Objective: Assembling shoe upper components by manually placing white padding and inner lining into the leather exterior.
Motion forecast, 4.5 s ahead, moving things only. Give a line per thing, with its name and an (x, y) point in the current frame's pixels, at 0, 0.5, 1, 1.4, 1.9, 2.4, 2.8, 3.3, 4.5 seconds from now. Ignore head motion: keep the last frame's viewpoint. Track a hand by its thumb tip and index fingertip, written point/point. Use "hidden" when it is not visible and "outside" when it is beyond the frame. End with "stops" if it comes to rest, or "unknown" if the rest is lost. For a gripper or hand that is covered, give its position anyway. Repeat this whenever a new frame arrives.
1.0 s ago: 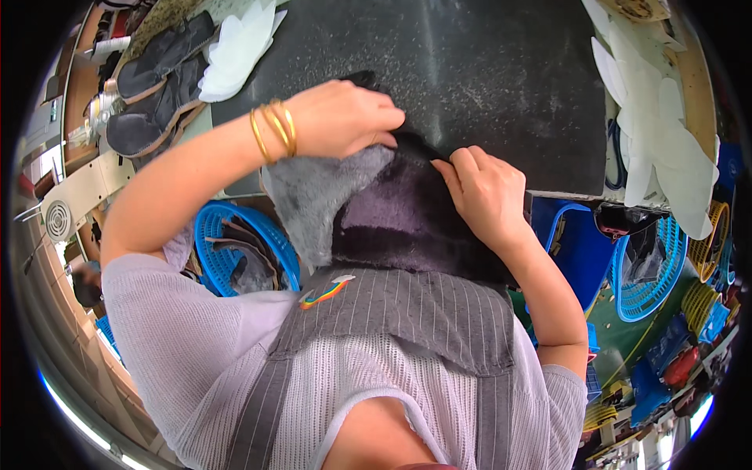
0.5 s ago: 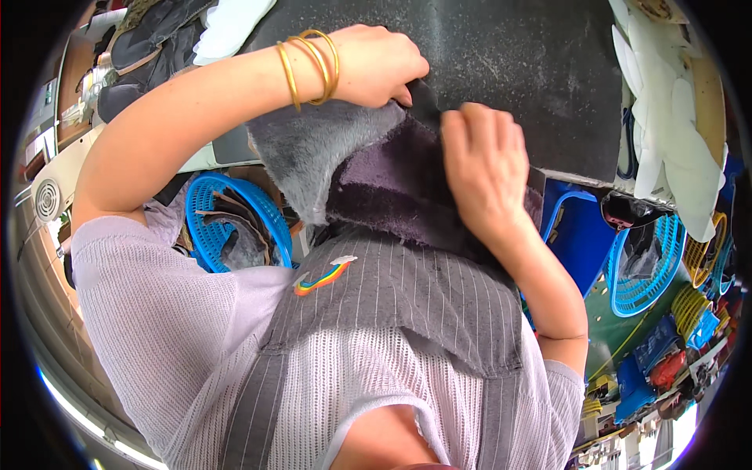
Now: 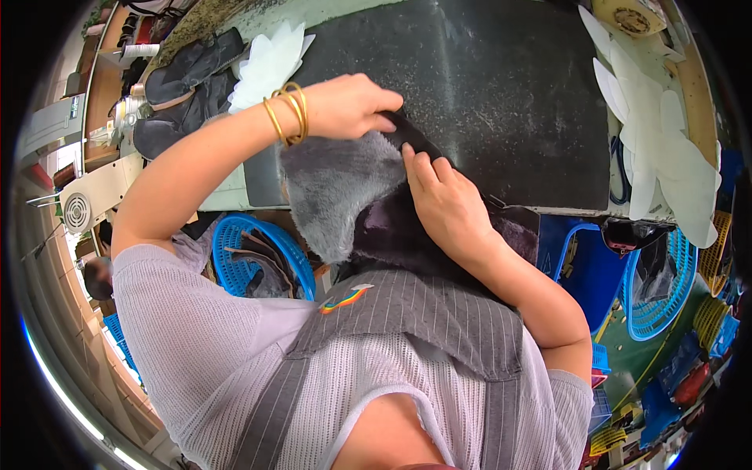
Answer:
black leather boot upper with gray and purple fur lining: (382, 194) (380, 194) (357, 251) (351, 292) (365, 318) (339, 318) (343, 310) (345, 304) (343, 304)
left hand: (391, 131)/(380, 114) (391, 122)/(390, 106) (308, 275)/(294, 284) (331, 338)/(316, 285) (333, 343)/(327, 344) (315, 349)/(310, 354) (317, 329)/(310, 334) (321, 330)/(311, 345) (301, 314)/(321, 335)
right hand: (423, 193)/(412, 148) (423, 188)/(409, 150) (418, 245)/(397, 231) (397, 279)/(371, 267) (379, 326)/(396, 312) (408, 330)/(370, 328) (401, 313)/(371, 311) (400, 307)/(361, 284) (397, 304)/(371, 291)

